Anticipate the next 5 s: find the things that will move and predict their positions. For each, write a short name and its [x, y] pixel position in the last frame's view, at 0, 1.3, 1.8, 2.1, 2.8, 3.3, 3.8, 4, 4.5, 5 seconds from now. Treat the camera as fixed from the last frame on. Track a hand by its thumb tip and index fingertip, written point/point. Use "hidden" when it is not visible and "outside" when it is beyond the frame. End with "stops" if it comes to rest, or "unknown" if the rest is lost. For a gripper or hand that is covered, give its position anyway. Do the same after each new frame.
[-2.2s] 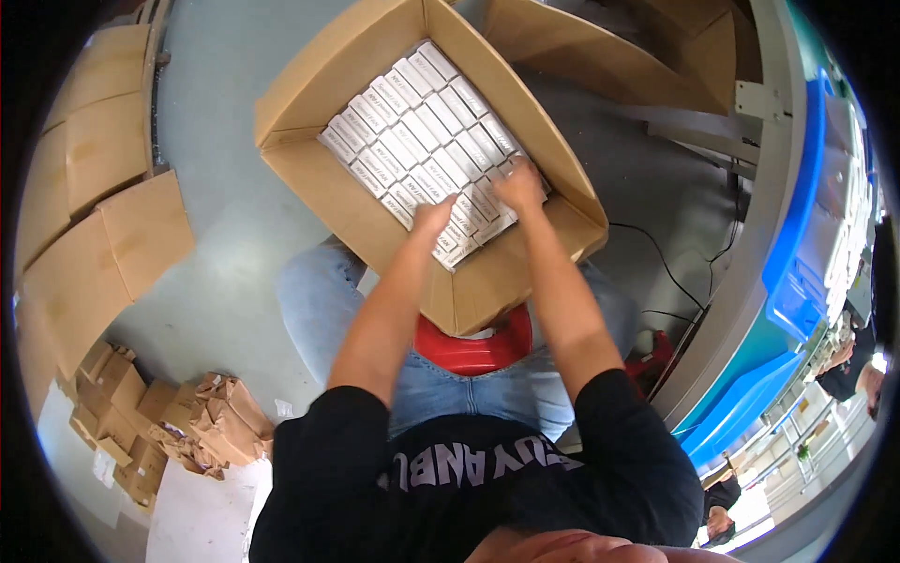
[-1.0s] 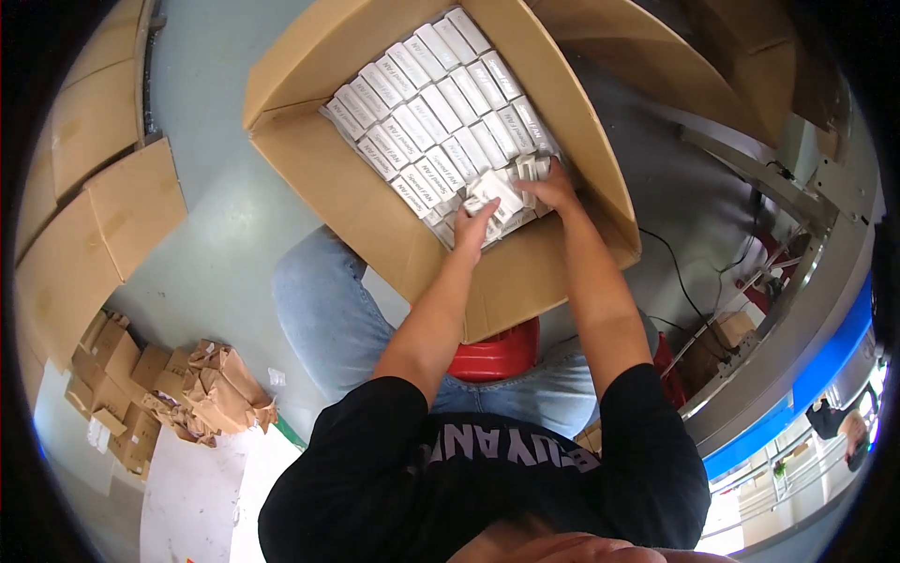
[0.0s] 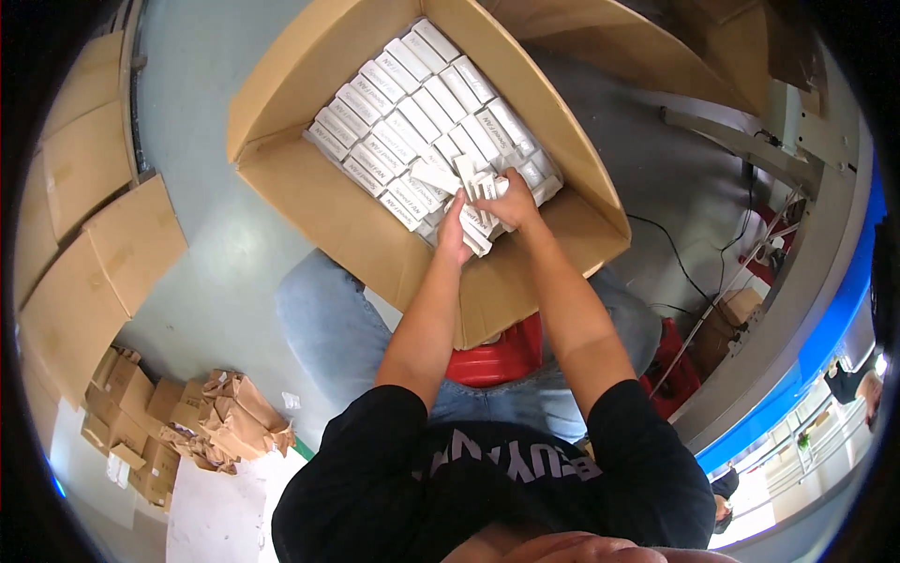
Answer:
bunch of white plastic fan handles: [467, 194] [735, 518] [752, 426] [749, 478] hidden hidden hidden hidden hidden hidden
bunch of white plastic fan handles: [453, 152] hidden hidden hidden [459, 160] [454, 165] [450, 169] [460, 169] [442, 164] [436, 161]
left hand: [461, 192]/[475, 192] [701, 509]/[737, 468] [765, 424]/[778, 360] [740, 467]/[773, 465] [419, 177]/[411, 210] [425, 189]/[401, 218] [426, 193]/[401, 206] [431, 190]/[421, 197] [433, 171]/[421, 182] [430, 172]/[435, 167]
right hand: [476, 205]/[500, 177] [678, 553]/[772, 519] [748, 431]/[767, 410] [762, 454]/[776, 464] [489, 142]/[519, 106] [478, 141]/[517, 106] [488, 133]/[507, 118] [489, 131]/[500, 121] [453, 173]/[468, 144] [444, 175]/[453, 146]

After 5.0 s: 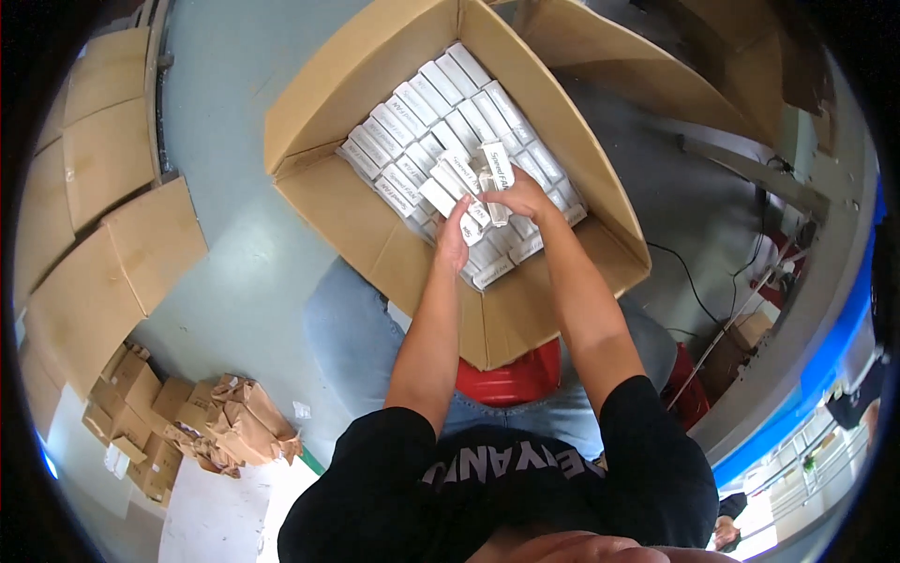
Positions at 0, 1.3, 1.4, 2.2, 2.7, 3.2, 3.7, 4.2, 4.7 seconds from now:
bunch of white plastic fan handles: [470, 186] [760, 453] [757, 461] hidden hidden hidden hidden hidden hidden
bunch of white plastic fan handles: [447, 137] hidden hidden [449, 154] [453, 161] [457, 167] [461, 170] [459, 177] [470, 179]
left hand: [466, 196]/[469, 192] [758, 459]/[799, 439] [759, 465]/[796, 441] [435, 175]/[392, 197] [441, 186]/[398, 205] [431, 181]/[420, 190] [453, 179]/[441, 185] [445, 177]/[447, 179] [458, 167]/[469, 170]
right hand: [481, 201]/[488, 173] [734, 458]/[753, 469] [730, 473]/[750, 480] [505, 133]/[515, 107] [489, 139]/[523, 106] [485, 143]/[523, 109] [481, 152]/[493, 134] [478, 172]/[485, 152] [479, 170]/[481, 157]

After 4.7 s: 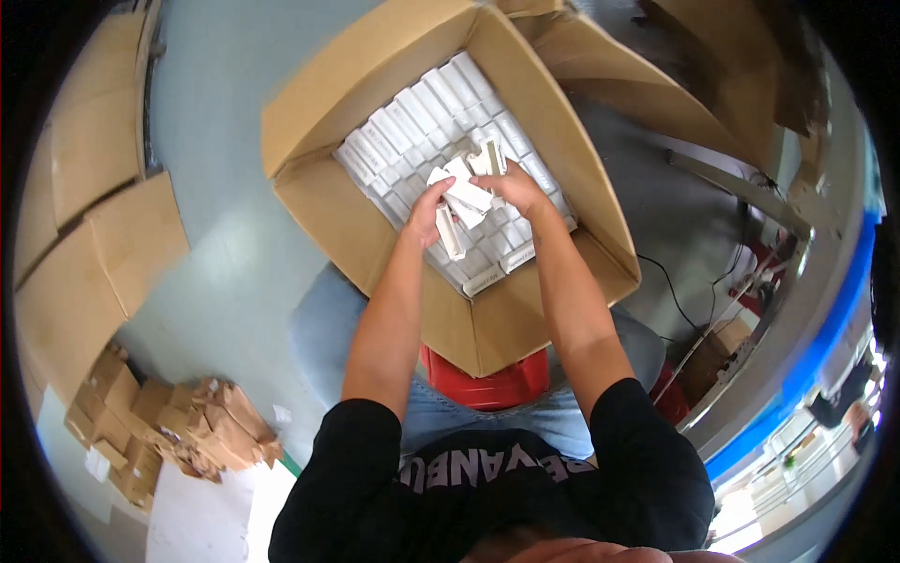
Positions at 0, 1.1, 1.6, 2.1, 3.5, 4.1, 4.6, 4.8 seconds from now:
bunch of white plastic fan handles: [465, 190] [711, 535] [713, 543] [713, 543] hidden hidden hidden hidden
blue plastic tray: [721, 448] [721, 448] [721, 448] [739, 440] stops
white round fan head with wire: [672, 516] [672, 516] [672, 516] [672, 516] [671, 490] [635, 510] [635, 515] [633, 520]
white plastic fan handle: hidden [717, 517] [717, 517] [717, 517] [717, 517] [723, 466] [617, 542] [599, 555]
left hand: [451, 176]/[460, 179] [715, 495]/[736, 476] [710, 485]/[732, 483] [733, 453]/[755, 450] [655, 486]/[682, 479] [636, 509]/[642, 507] [634, 513]/[640, 512] [629, 518]/[637, 516]
right hand: [472, 180]/[473, 167] [705, 491]/[720, 481] [676, 494]/[704, 511] [681, 465]/[714, 481] [607, 505]/[624, 510] [722, 455]/[724, 451] [610, 523]/[628, 520] [597, 529]/[606, 536]

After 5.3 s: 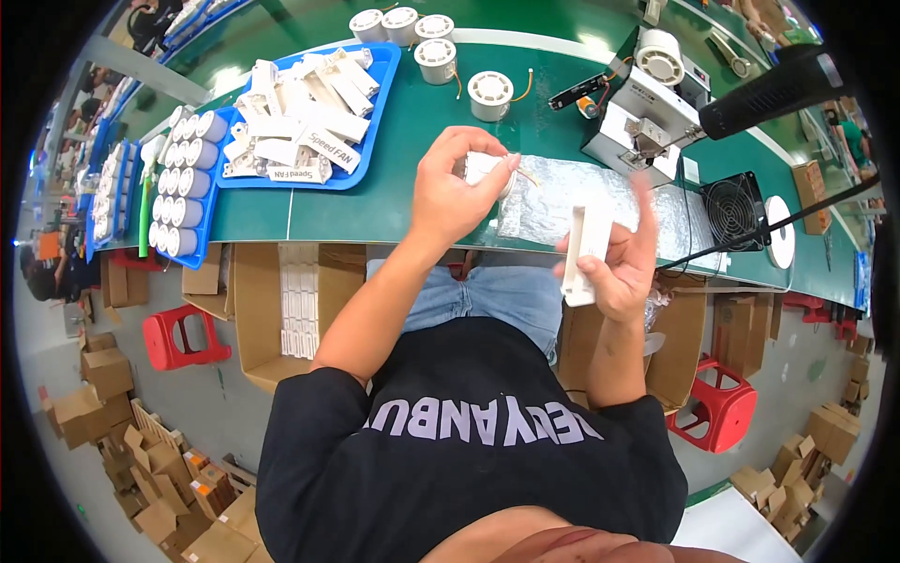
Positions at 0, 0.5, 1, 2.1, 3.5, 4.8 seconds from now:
white round fan head with wire: [487, 172] [489, 172] [538, 194] [536, 202] [547, 211] [543, 204]
white plastic fan handle: [585, 253] [564, 209] [597, 172] [570, 171] [573, 193] [582, 175]
black electric screwdriver: [771, 94] [771, 94] [771, 94] [771, 94] [771, 94] [718, 122]
left hand: [515, 164]/[502, 156] [515, 165]/[502, 157] [534, 228]/[532, 167] [556, 231]/[551, 167] [542, 213]/[546, 206] [534, 171]/[532, 171]
right hand: [577, 275]/[613, 193] [594, 195]/[548, 169] [571, 192]/[569, 173] [563, 213]/[565, 177] [569, 235]/[583, 192] [829, 110]/[764, 49]

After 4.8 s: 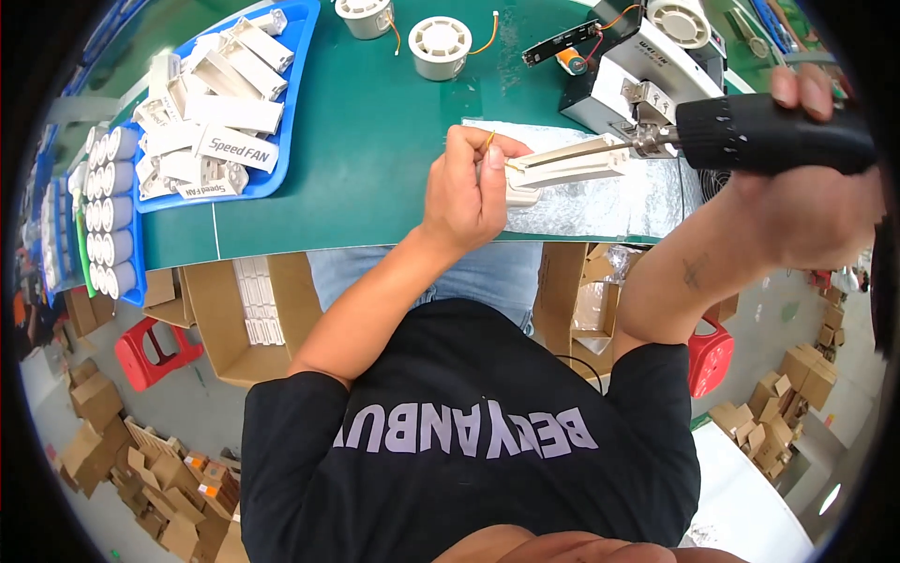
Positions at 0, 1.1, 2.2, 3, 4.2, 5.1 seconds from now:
white plastic fan handle: [570, 162] [580, 174] [558, 158] [575, 166] [559, 154] [578, 179]
black electric screwdriver: [771, 137] [763, 143] [779, 77] [767, 148] [803, 93] [764, 157]
left hand: [502, 147]/[498, 146] [510, 155]/[503, 151] [494, 145]/[497, 153] [506, 151]/[503, 153] [498, 147]/[500, 148] [517, 162]/[512, 161]

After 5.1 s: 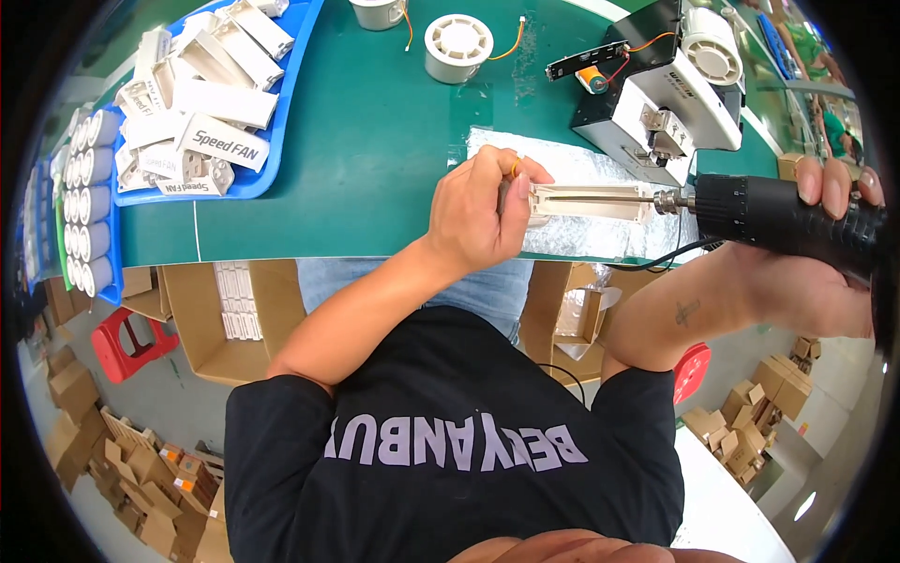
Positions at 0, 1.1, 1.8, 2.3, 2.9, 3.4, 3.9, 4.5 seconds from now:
white round fan head with wire: [532, 210] outside outside outside hidden hidden hidden hidden
white plastic fan handle: [591, 203] outside outside outside hidden hidden hidden hidden
black electric screwdriver: [787, 221] [851, 255] [837, 186] stops
white round fan head with wire: [457, 48] [457, 48] [457, 46] [346, 266] [397, 226] [492, 225] [511, 224] [513, 200]
white plastic fan handle: hidden hidden [247, 101] [261, 88] [549, 152] [664, 182] [625, 198] [604, 205]
left hand: [527, 176]/[522, 175] outside [475, 89]/[469, 27] [384, 260]/[380, 205] [427, 240]/[455, 187] [485, 244]/[541, 218] [512, 234]/[537, 177] [529, 229]/[544, 159]

